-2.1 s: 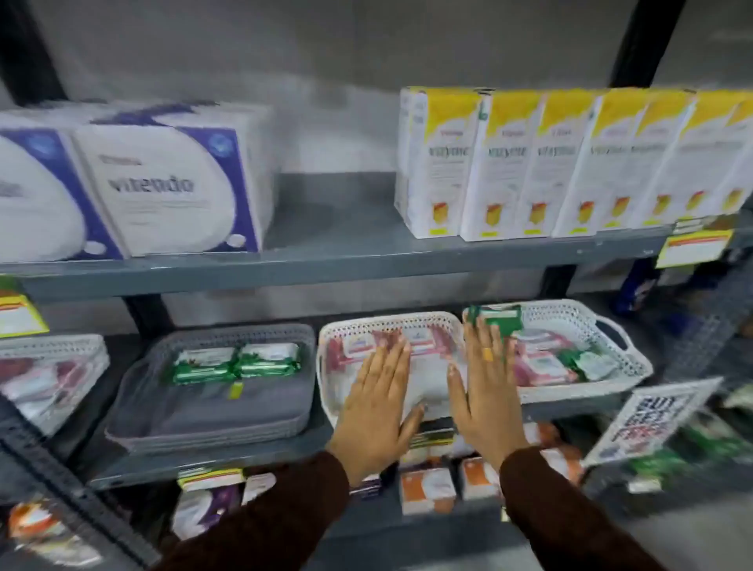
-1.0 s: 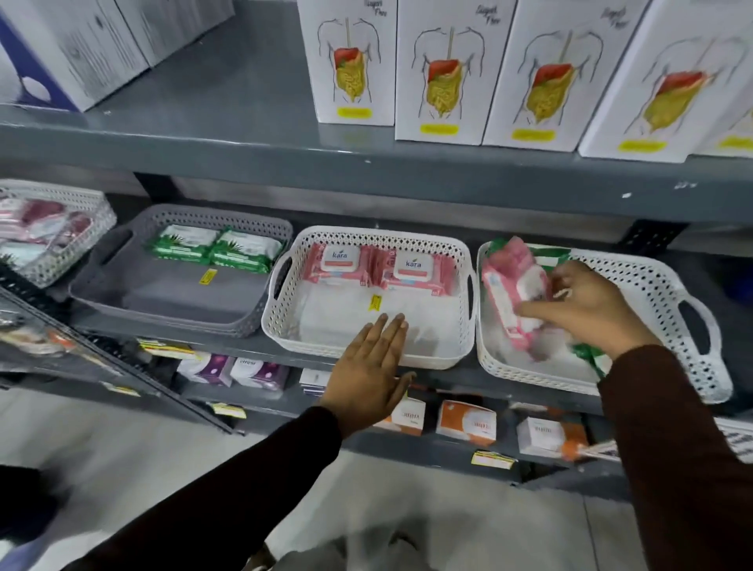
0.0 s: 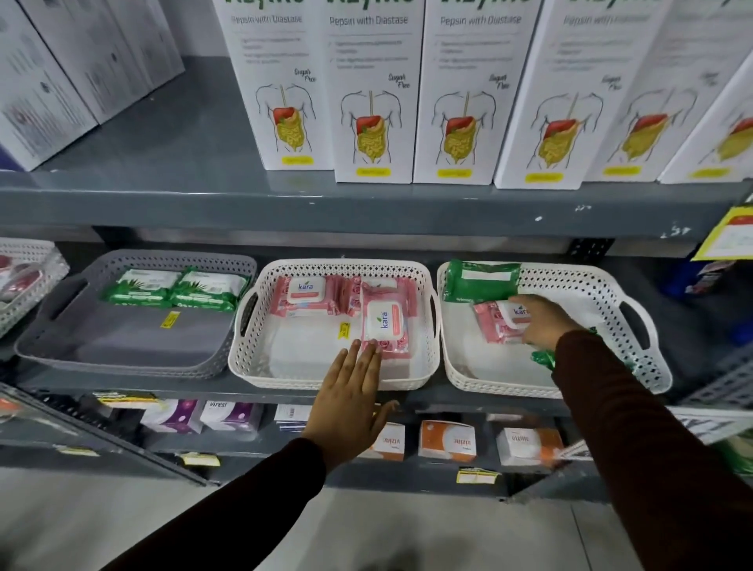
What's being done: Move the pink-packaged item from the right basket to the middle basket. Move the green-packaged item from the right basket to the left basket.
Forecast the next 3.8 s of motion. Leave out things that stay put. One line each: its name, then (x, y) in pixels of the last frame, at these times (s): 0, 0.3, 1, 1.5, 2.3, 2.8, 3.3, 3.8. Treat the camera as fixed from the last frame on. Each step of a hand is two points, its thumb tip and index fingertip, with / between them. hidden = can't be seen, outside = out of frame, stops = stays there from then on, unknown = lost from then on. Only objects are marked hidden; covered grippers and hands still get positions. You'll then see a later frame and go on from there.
pink Kara wipes pack: (504, 319) (497, 313) (308, 307) (303, 326) stops
green and white wipes pack: (545, 358) (545, 358) (545, 358) (545, 358) (506, 343) (217, 304) (149, 306) (174, 308)
left hand: (395, 398)/(375, 351) (384, 401)/(368, 354) (275, 397)/(270, 351) (334, 405)/(333, 364) (359, 403)/(358, 363) (188, 387)/(189, 359) (136, 397)/(129, 357) (276, 393)/(277, 359)
right hand: (526, 342)/(512, 303) (500, 330)/(510, 317) (290, 327)/(323, 300) (432, 318)/(433, 310) (498, 350)/(530, 322) (263, 336)/(273, 292) (209, 322)/(197, 310) (417, 286)/(417, 278)

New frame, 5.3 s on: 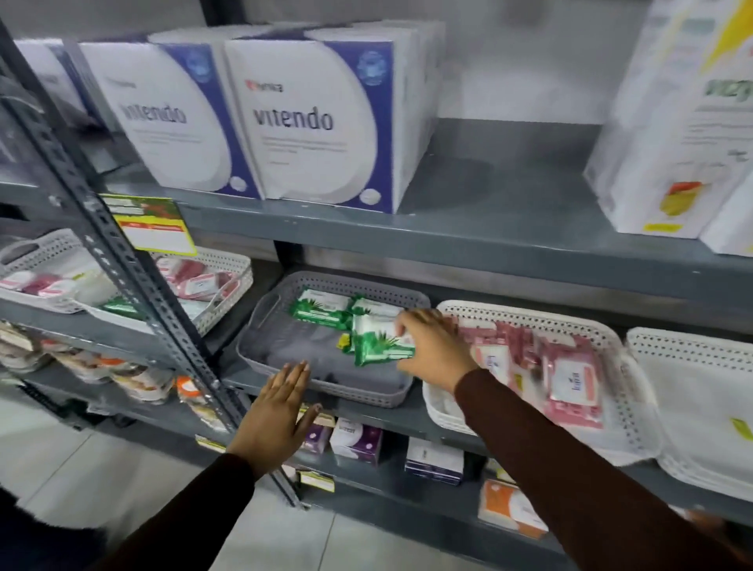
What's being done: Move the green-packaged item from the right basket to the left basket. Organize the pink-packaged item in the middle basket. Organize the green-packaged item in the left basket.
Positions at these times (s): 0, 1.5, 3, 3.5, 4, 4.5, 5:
pink Kara wipes pack: (494, 363) (496, 382) (473, 385) (472, 372) (480, 376) stops
green and white wipes pack: (385, 334) (385, 334) (385, 334) (385, 334) (376, 333) (363, 348) (361, 349)
green and white wipes pack: (384, 339) (310, 329) (310, 329) (310, 329) (310, 329) (310, 329) (305, 331)
left hand: (319, 402)/(305, 368) (485, 372)/(516, 359) (469, 338)/(468, 371) (476, 330)/(489, 367) (345, 307)/(349, 327) (335, 328)/(336, 338) (275, 290)/(291, 308)
right hand: (405, 365)/(402, 340) (558, 374)/(568, 367) (503, 381)/(496, 374) (502, 368)/(487, 359) (389, 331)/(393, 315) (365, 354)/(371, 349) (322, 316)/(327, 323)

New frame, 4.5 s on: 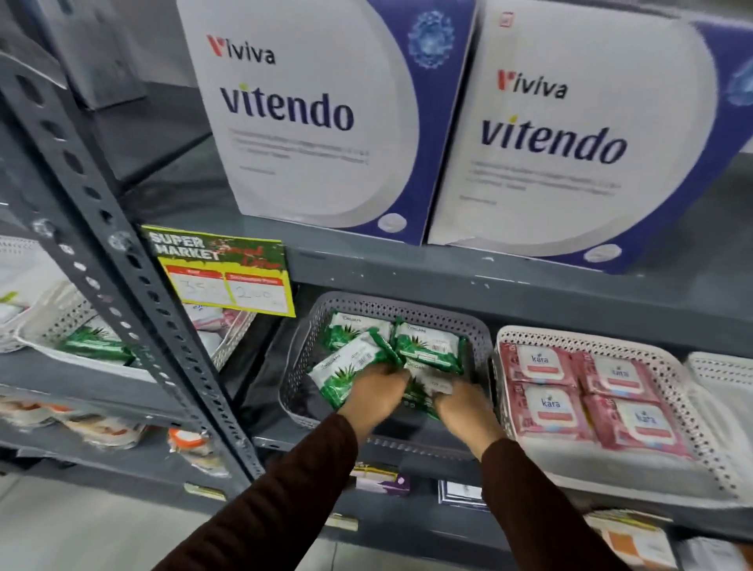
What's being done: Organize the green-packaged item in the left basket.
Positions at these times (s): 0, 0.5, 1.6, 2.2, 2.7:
left hand: (404, 370)/(406, 382) (323, 323)/(337, 341) (375, 347)/(374, 319) (395, 347)/(384, 333) (572, 378)/(540, 346)
right hand: (437, 397)/(435, 388) (382, 353)/(380, 358) (407, 354)/(410, 327) (426, 343)/(427, 322) (638, 387)/(623, 363)

